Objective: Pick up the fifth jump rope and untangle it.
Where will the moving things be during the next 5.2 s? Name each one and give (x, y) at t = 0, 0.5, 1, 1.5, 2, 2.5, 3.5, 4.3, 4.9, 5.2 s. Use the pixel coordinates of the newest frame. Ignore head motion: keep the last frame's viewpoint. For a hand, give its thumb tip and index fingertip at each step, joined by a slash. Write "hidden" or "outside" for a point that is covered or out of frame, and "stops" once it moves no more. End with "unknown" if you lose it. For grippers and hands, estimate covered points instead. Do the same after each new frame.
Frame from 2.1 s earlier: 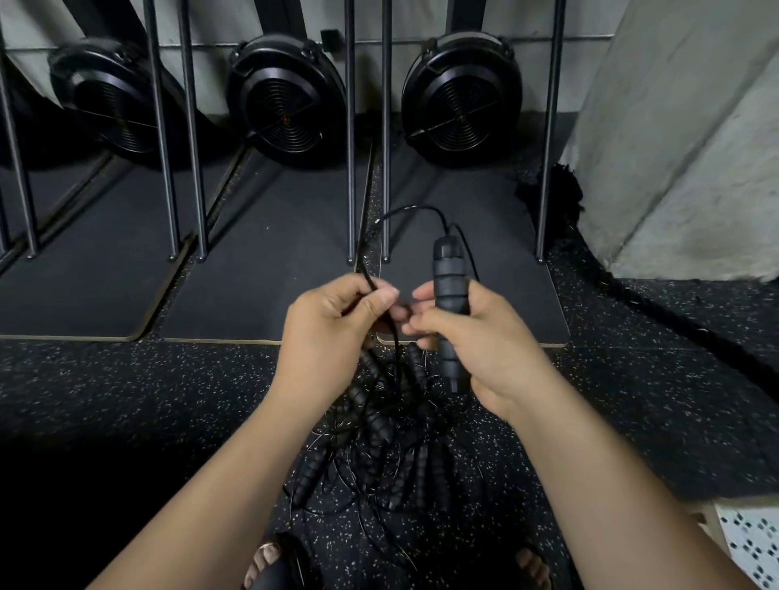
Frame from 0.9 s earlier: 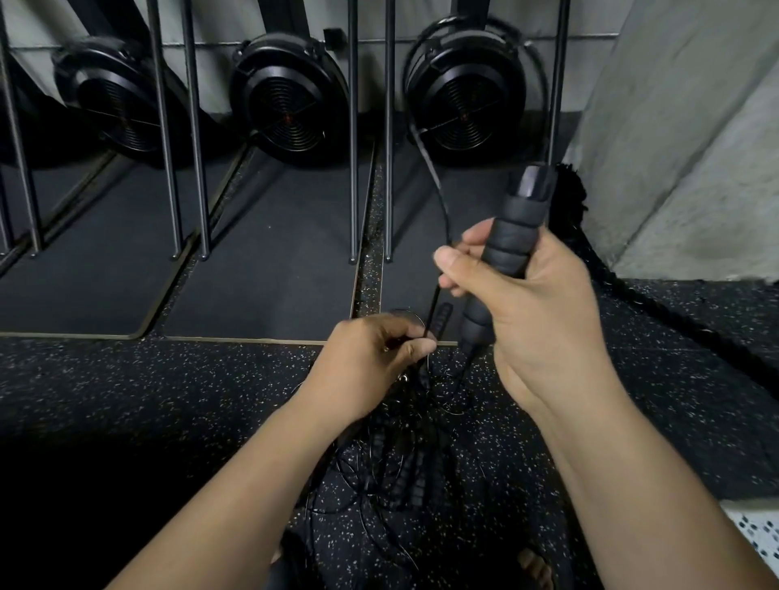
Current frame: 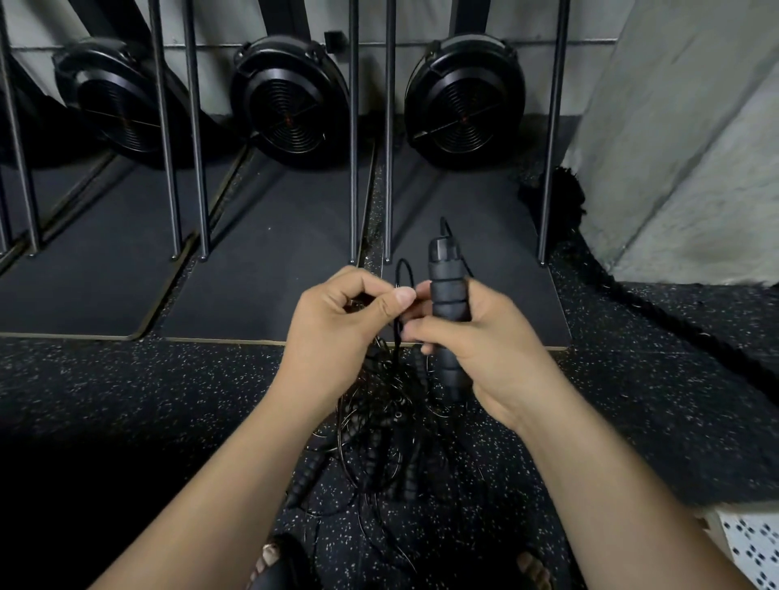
tangled black jump ropes with foam handles: (411, 348) (428, 331) (438, 326) (435, 319) (430, 322) (446, 334) (440, 341) (422, 344) (411, 333) (398, 319)
left hand: (406, 292)/(402, 306) (382, 287)/(373, 274) (440, 336)/(418, 327) (440, 329)/(426, 335) (424, 346)/(424, 338) (441, 357)/(454, 356) (413, 326)/(428, 324) (394, 285)/(406, 292) (321, 271)/(319, 286) (253, 286)/(254, 304)
right hand: (406, 333)/(415, 297) (421, 298)/(444, 290) (426, 287)/(447, 272) (428, 276)/(451, 269) (447, 262)/(463, 253) (449, 274)/(462, 282) (436, 296)/(438, 291) (408, 301)/(416, 303) (470, 256)/(477, 259) (520, 220)/(530, 224)

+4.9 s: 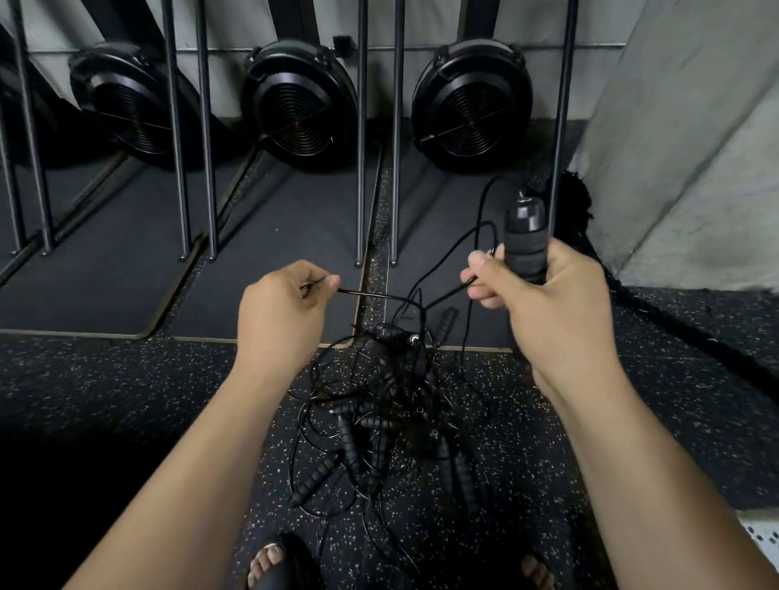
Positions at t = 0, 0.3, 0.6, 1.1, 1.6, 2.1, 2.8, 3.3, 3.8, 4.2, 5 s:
tangled black jump ropes with foam handles: (420, 335) (407, 321) (410, 333) (443, 341) (446, 337) (453, 348) (445, 380) (439, 345) (437, 328) (439, 325) (428, 331)
left hand: (331, 272)/(329, 287) (264, 287)/(265, 304) (283, 310)/(276, 313) (421, 352)/(423, 342) (436, 359)/(429, 358) (450, 364)/(435, 367) (441, 375)/(436, 380) (424, 330)/(424, 323) (460, 422)/(401, 428) (481, 420)/(424, 366) (400, 340)/(417, 347)
right hand: (480, 259)/(487, 262) (531, 224)/(540, 228) (518, 219)/(526, 223) (473, 246)/(480, 248) (493, 224)/(500, 227) (441, 275)/(459, 301) (412, 356)/(431, 341) (439, 298)/(457, 307) (463, 258)/(482, 266) (476, 241)/(497, 248) (496, 234)/(514, 239)

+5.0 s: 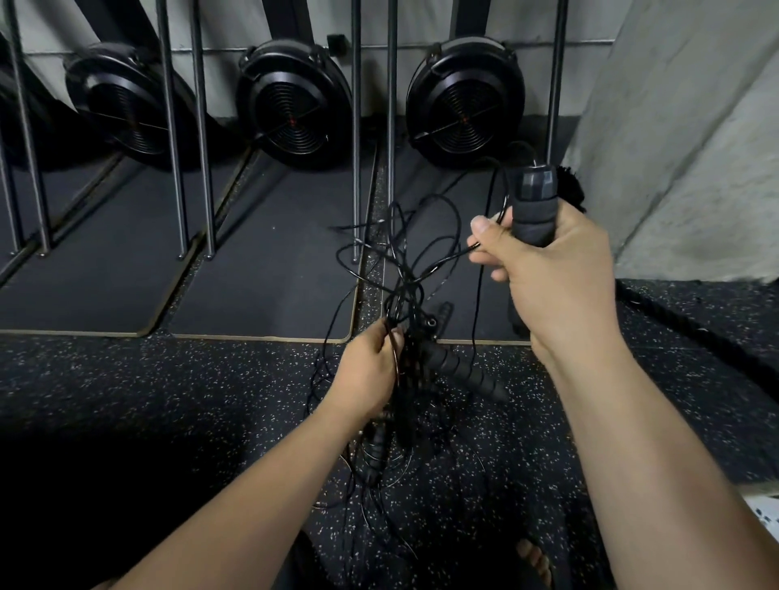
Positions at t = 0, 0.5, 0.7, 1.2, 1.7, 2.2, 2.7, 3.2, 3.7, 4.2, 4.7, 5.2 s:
tangled black jump ropes with foam handles: (420, 316) (427, 319) (429, 324) (421, 327) (416, 326) (407, 329) (412, 321) (395, 316) (432, 332) (426, 332) (436, 317) (429, 340)
left hand: (394, 327)/(410, 334) (399, 336)/(392, 339) (399, 324)/(397, 331) (452, 372)/(423, 383) (423, 377)/(418, 387) (441, 366)/(417, 374) (445, 349)/(406, 336) (414, 340)/(389, 324) (408, 383)/(415, 370) (390, 276)/(387, 306) (439, 327)/(420, 326) (411, 349)/(411, 344)
right hand: (481, 220)/(498, 224) (467, 226)/(486, 231) (464, 227)/(483, 230) (468, 226)/(487, 233) (447, 234)/(466, 239) (441, 235)/(460, 240) (449, 248)/(463, 248) (439, 238)/(458, 243) (465, 233)/(479, 236) (457, 241)/(470, 246) (432, 254)/(448, 256) (441, 238)/(460, 241)

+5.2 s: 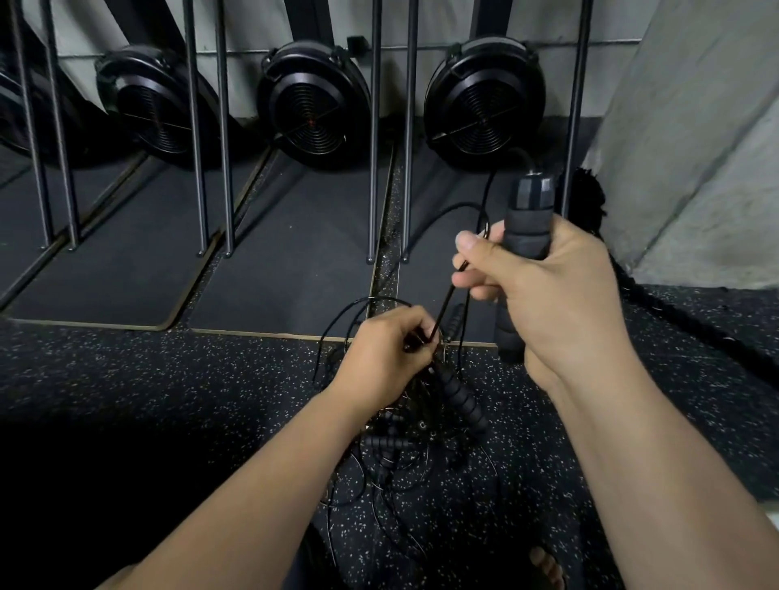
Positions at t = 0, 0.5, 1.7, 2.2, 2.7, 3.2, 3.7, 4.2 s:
tangled black jump ropes with foam handles: (448, 341) (437, 340) (443, 337) (450, 351) (448, 350) (436, 345) stops
left hand: (428, 349)/(429, 344) (424, 337)/(421, 340) (445, 359)/(437, 351) (452, 344)/(443, 341) (447, 337)/(449, 349) (428, 341)/(430, 334) (417, 345)/(413, 335) (418, 317)/(404, 324)
right hand: (465, 238)/(484, 241) (496, 220)/(501, 229) (486, 235)/(492, 240) (441, 303)/(451, 311) (453, 287)/(455, 297) (481, 238)/(484, 250) (508, 220)/(522, 227) (448, 292)/(457, 297)

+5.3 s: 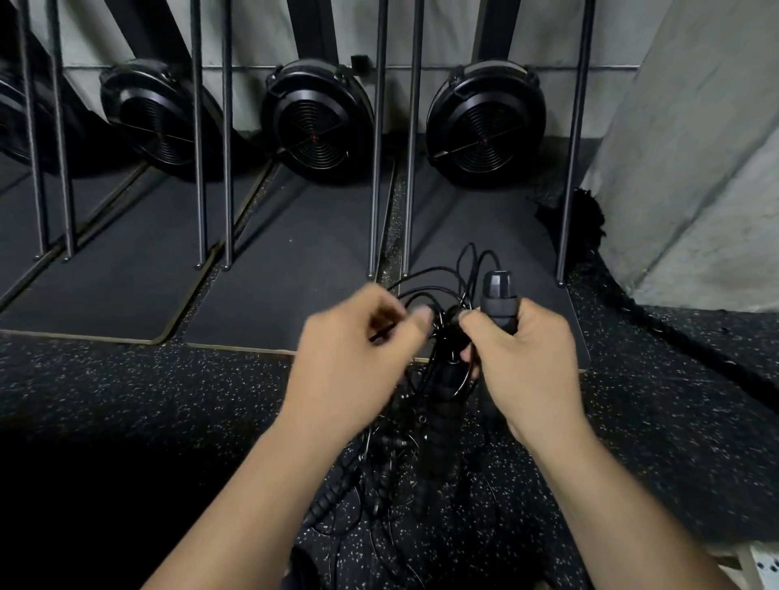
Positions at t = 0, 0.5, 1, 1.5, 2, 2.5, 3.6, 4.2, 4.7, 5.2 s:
tangled black jump ropes with foam handles: (448, 350) (456, 342) (460, 349) (451, 344) (459, 345) (474, 364) (461, 375) (456, 372) (447, 359) (453, 366)
left hand: (427, 312)/(404, 326) (470, 376)/(441, 349) (453, 357)/(401, 278) (421, 324)/(412, 333) (459, 353)/(454, 329) (466, 351)/(463, 359) (454, 353)/(431, 370) (434, 351)/(421, 355) (406, 320)/(397, 334) (406, 340)/(423, 347)
right hand: (469, 315)/(472, 330) (481, 310)/(485, 319) (472, 314)/(487, 318) (456, 325)/(474, 319) (457, 315)/(465, 322) (472, 316)/(483, 314) (464, 335)/(468, 330) (470, 333)/(472, 329) (467, 323)/(475, 324) (470, 327)/(476, 317)

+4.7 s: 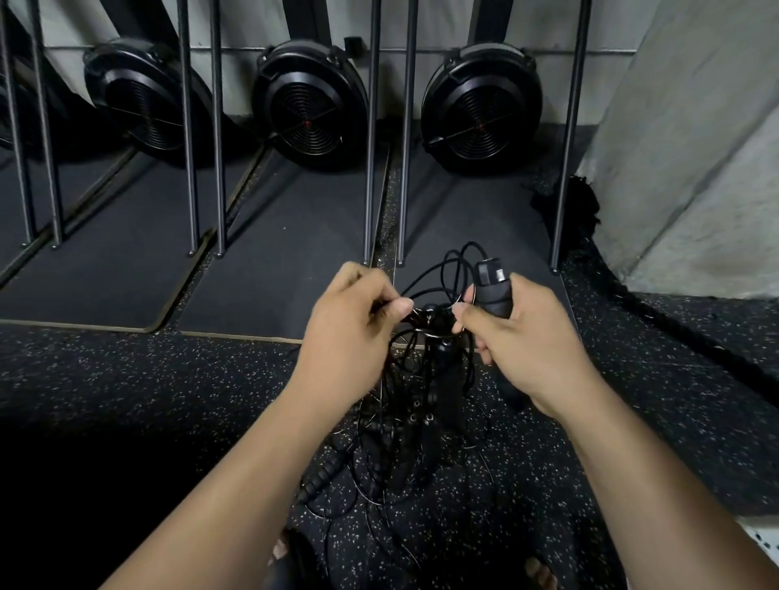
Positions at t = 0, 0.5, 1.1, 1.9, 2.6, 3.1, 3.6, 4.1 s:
tangled black jump ropes with foam handles: (441, 341) (447, 347) (445, 372) (436, 364) (439, 356) (435, 359) (442, 355) (442, 366)
left hand: (400, 302)/(391, 316) (400, 321)/(417, 328) (431, 363)/(430, 376) (424, 346)/(438, 337) (421, 331)/(426, 316) (414, 340)/(428, 306) (412, 319)/(422, 309) (447, 346)/(422, 317)
right hand: (462, 305)/(470, 306) (464, 308)/(470, 298) (421, 338)/(444, 331) (445, 336)/(470, 347) (457, 322)/(459, 327) (444, 332)/(454, 340) (460, 326)/(467, 330) (452, 331)/(450, 330)

